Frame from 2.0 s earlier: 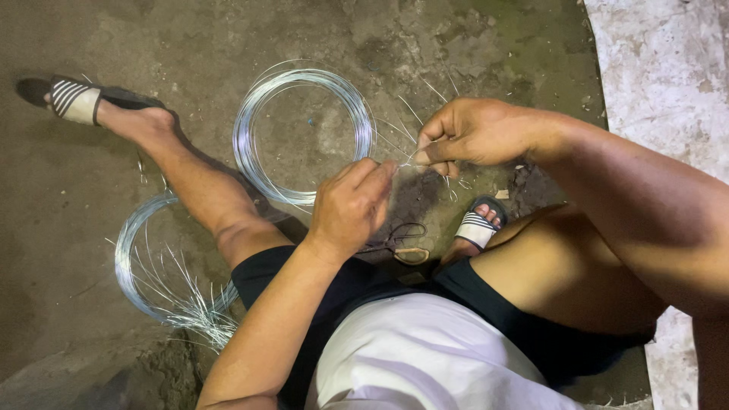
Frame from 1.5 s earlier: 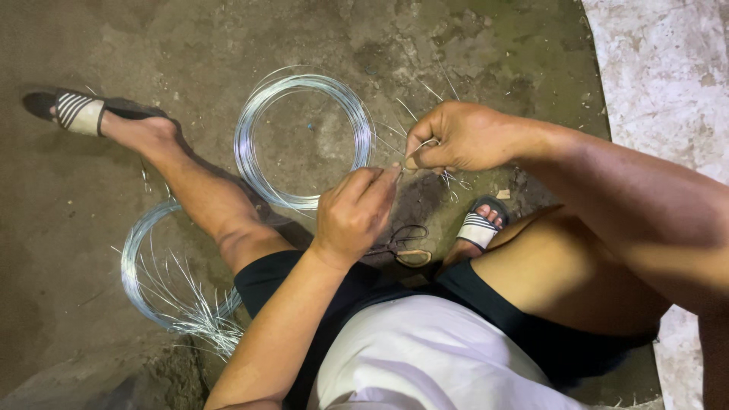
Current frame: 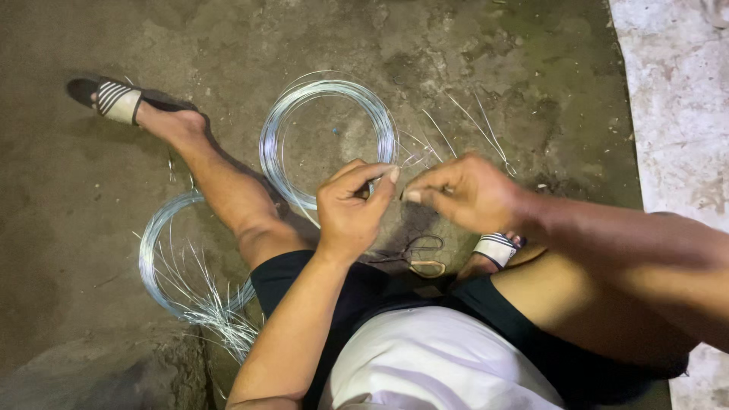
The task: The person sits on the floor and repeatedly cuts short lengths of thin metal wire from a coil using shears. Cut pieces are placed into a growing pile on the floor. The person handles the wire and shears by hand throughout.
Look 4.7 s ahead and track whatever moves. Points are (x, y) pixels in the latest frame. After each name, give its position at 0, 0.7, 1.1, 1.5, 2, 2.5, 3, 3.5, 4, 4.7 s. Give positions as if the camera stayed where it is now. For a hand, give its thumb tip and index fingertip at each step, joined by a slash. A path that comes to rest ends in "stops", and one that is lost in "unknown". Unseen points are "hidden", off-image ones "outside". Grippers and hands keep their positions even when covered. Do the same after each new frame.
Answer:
twisted thin wire strands: (400, 182) (405, 170) (408, 176) (414, 176) (408, 165) (414, 180) (396, 179) (361, 148) (256, 120) (405, 167)
left hand: (394, 177)/(394, 168) (396, 179)/(396, 169) (400, 186)/(402, 177) (403, 188)/(405, 178) (398, 176)/(398, 163) (408, 188)/(408, 179) (391, 169)/(393, 162) (361, 160)/(359, 156) (267, 137)/(268, 139) (377, 188)/(386, 167)
right hand: (419, 201)/(404, 196) (433, 199)/(417, 191) (409, 181)/(399, 186) (427, 168)/(421, 165) (423, 195)/(413, 193) (419, 181)/(412, 192) (417, 194)/(411, 193) (372, 171)/(374, 175) (410, 160)/(404, 161) (439, 133)/(449, 146)

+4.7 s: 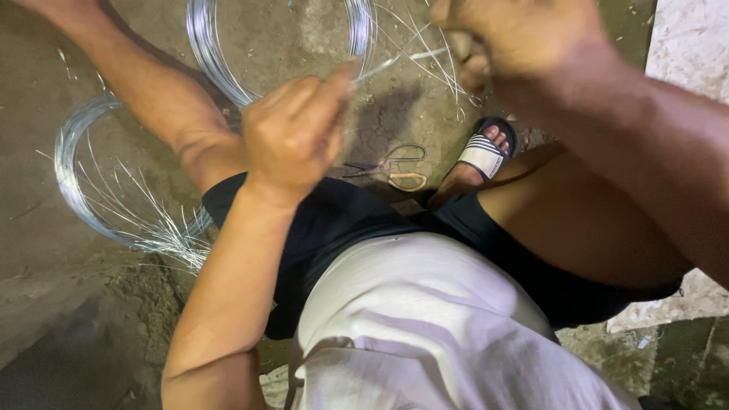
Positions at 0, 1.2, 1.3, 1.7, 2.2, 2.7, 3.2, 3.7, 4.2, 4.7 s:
metal shears with loop handles: (390, 169) (390, 169) (390, 169) (385, 158) (389, 162) (394, 174) (303, 104) (282, 127) (297, 126) (284, 116)
twisted thin wire strands: (382, 66) (241, 98) (233, 87) (240, 96) (254, 91) (252, 92) (268, 97) (285, 124) (275, 112) (263, 87)
left hand: (343, 99)/(354, 65) (302, 92)/(313, 93) (308, 95)/(317, 92) (310, 105)/(309, 90) (299, 113)/(296, 102) (301, 112)/(291, 99) (312, 116)/(306, 100) (320, 126)/(322, 114) (275, 121)/(292, 96) (253, 82)/(285, 61)
right hand: (433, 9)/(446, 31) (404, 154)/(409, 137) (421, 168)/(418, 146) (419, 152)/(411, 145) (422, 166)/(416, 145) (418, 167)/(418, 157) (348, 110)/(342, 79) (327, 127)/(330, 98) (335, 136)/(331, 112) (316, 140)/(317, 123)

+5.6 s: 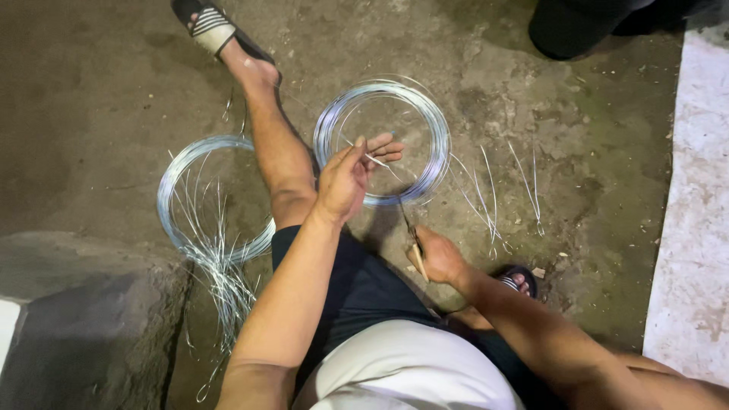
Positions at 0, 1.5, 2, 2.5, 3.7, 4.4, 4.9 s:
metal shears with loop handles: (413, 239) (425, 285) stops
twisted thin wire strands: (371, 158) (241, 302) hidden hidden hidden hidden hidden
short thin wire piece: (475, 190) (475, 190) (475, 190) (475, 190) (524, 187) (481, 148) (468, 149)
left hand: (360, 141)/(391, 139) (241, 303)/(224, 316) (405, 220)/(409, 212) (503, 236)/(508, 233) (565, 196)/(575, 183) (494, 186)/(507, 175) (490, 199)/(493, 188)
right hand: (408, 251)/(413, 238) (503, 131)/(498, 125) (614, 191)/(598, 188) (558, 308)/(534, 289) (583, 236)/(571, 235) (514, 187)/(512, 165) (504, 171)/(501, 165)

